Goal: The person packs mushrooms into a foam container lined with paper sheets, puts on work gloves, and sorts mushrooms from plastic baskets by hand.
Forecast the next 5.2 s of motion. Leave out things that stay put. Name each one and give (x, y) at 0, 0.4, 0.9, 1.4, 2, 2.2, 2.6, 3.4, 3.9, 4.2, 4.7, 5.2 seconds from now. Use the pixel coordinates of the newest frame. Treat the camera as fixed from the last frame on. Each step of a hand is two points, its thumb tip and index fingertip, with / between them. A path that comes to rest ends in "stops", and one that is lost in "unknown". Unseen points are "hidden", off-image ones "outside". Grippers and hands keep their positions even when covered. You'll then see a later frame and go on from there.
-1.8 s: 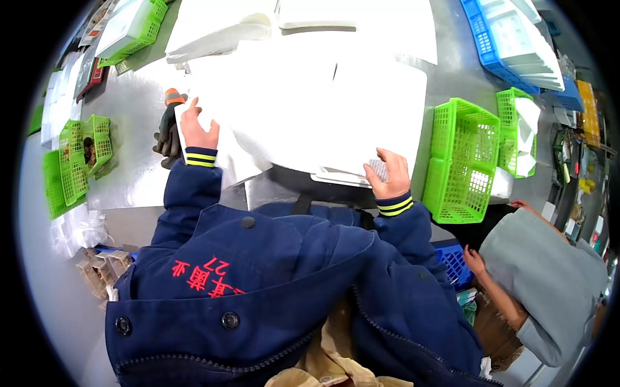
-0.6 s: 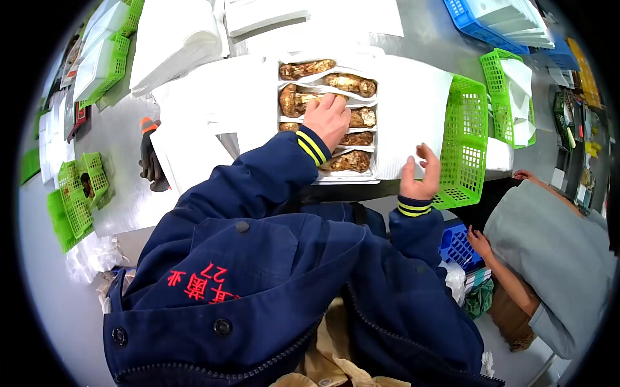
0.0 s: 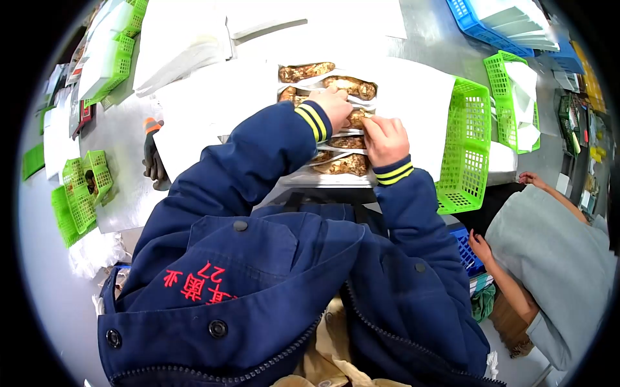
white foam box of mushrooms: (326, 120) (326, 120) (326, 120) (326, 120) (326, 120) (326, 120) (326, 120) (326, 119) (416, 129) (523, 200) (539, 220) (600, 167)
white textured paper sheet: (415, 118) (415, 118) (415, 118) (415, 118) (283, 122) (291, 113) (281, 117) (325, 113) (450, 140) (542, 209) (555, 226) hidden
white paper liner sheet: (252, 95) (252, 95) (252, 95) (252, 95) (254, 121) (254, 124) (236, 140) (272, 108) (325, 75) hidden hidden hidden
left hand: (344, 123)/(344, 112) (317, 115)/(322, 110) (320, 134)/(330, 118) (242, 164)/(257, 179) (246, 164)/(251, 168) (246, 148)/(228, 134) (224, 150)/(220, 125) (283, 148)/(277, 122) (336, 191)/(326, 110) (481, 216)/(503, 151) (536, 210)/(543, 175) (570, 217)/(577, 189)
right hand: (371, 130)/(367, 119) (359, 117)/(355, 109) (373, 123)/(373, 107) (387, 189)/(382, 188) (294, 163)/(289, 135) (274, 133)/(272, 104) (281, 145)/(282, 114) (378, 131)/(363, 131) (463, 166)/(441, 144) (522, 227)/(520, 205) (533, 244)/(534, 225) (507, 223)/(506, 221)

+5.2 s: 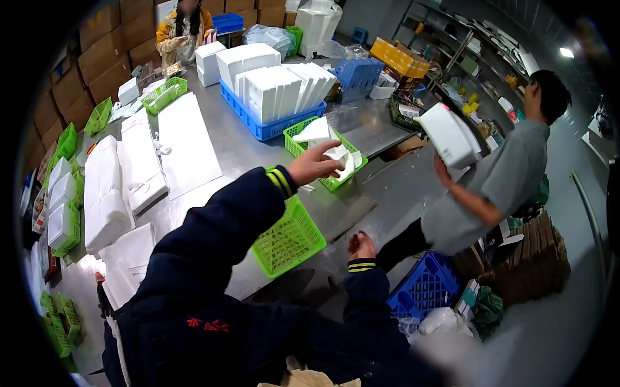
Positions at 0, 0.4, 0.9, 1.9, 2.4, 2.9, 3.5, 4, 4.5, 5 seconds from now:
left hand: (339, 164)/(338, 144) (263, 252)/(269, 245) (229, 290)/(235, 286) (315, 252)/(324, 250) (407, 187)/(411, 187) (424, 126)/(424, 129) (414, 108)/(415, 110) (403, 103)/(404, 105) (377, 104)/(375, 108) (361, 112)/(358, 109)
right hand: (362, 233)/(360, 233) (312, 248)/(315, 255) (268, 264)/(273, 273) (404, 262)/(404, 263) (445, 176)/(446, 174) (440, 129)/(440, 127) (421, 106)/(421, 105) (416, 105)/(416, 104) (396, 61)/(395, 62) (356, 52)/(354, 54)

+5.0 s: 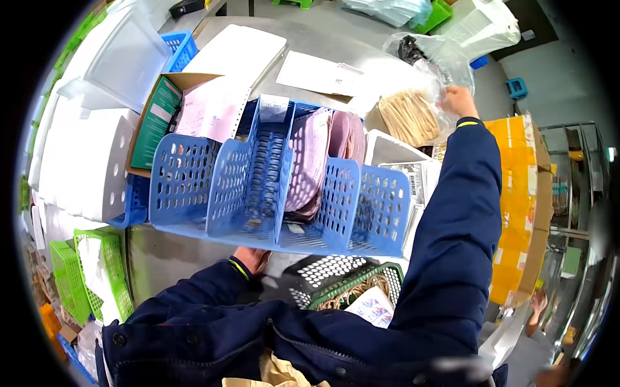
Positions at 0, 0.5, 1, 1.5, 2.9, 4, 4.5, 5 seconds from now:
small wooden knife: hidden (435, 106) (449, 205) hidden (438, 370) hidden hidden hidden
silver printed packet: hidden hidden (421, 190) (417, 178) (417, 360) outside outside (486, 384)
left hand: (266, 256)/(270, 244) (265, 257)/(269, 245) (269, 253)/(272, 245) (269, 254)/(272, 245) (396, 356)/(408, 336) (427, 381)/(428, 376) (417, 377)/(418, 373) (410, 371)/(411, 368)
right hand: (443, 91)/(439, 92) (435, 104)/(436, 106) (440, 214)/(443, 214) (421, 191)/(426, 191) (417, 378)/(435, 366) outside outside/(483, 386) (487, 382)/outside

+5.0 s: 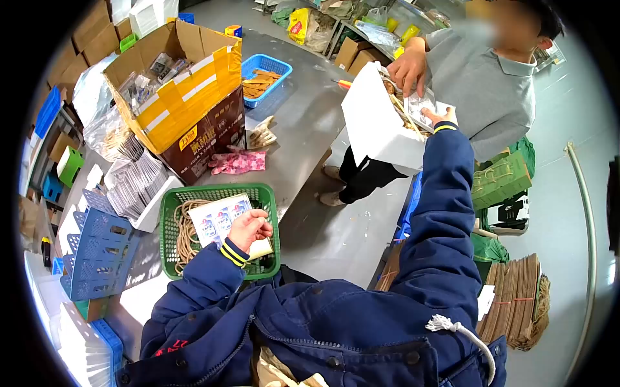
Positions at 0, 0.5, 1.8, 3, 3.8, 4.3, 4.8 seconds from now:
silver printed packet: (426, 109) (452, 85) (107, 162) hidden hidden hidden hidden
left hand: (262, 219)/(265, 216) (262, 218)/(266, 215) (144, 336)/(146, 331) unknown
right hand: (423, 108)/(448, 111) (448, 112)/(456, 101) (112, 159)/(117, 150) (76, 289)/(71, 284) outside (378, 345)/(364, 335) (420, 176)/(403, 176)

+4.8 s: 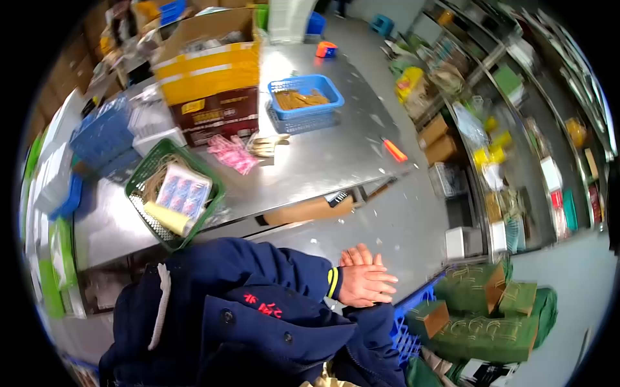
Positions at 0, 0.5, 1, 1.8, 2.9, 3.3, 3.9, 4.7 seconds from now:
orange utility knife: (393, 150) (393, 150) (393, 150) (379, 151) (354, 30) (332, 16) (299, 8) (251, 12)
left hand: (374, 290)/(389, 280) (450, 261)/(457, 261) (473, 182)/(474, 182) (385, 152)/(379, 151) (356, 25)/(357, 28) (335, 14)/(334, 15) (301, 6)/(299, 8) (255, 10)/(250, 12)
right hand: (385, 256)/(364, 243) (483, 245)/(481, 239) (477, 159)/(473, 157) (420, 99)/(417, 99) (362, 34)/(361, 36) (338, 22)/(338, 23) (311, 14)/(309, 16) (263, 12)/(262, 14)

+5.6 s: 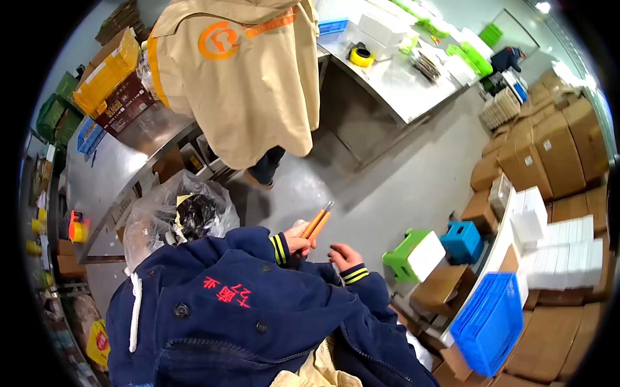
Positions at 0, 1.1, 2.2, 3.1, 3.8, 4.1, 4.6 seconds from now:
orange utility knife: (315, 224) (377, 60) (335, 48) (338, 42) (338, 42) (338, 42) hidden
left hand: (309, 243)/(318, 227) (379, 54)/(383, 59) (314, 56)/(315, 59) (330, 85)/(331, 87) (424, 121)/(424, 124) (464, 137)/(463, 140) (476, 111)/(476, 113)
right hand: (332, 254)/(331, 248) (384, 68)/(379, 70) (329, 46)/(327, 49) (401, 3)/(402, 0) (521, 82)/(521, 83) (547, 123)/(547, 125) (533, 108)/(529, 111)

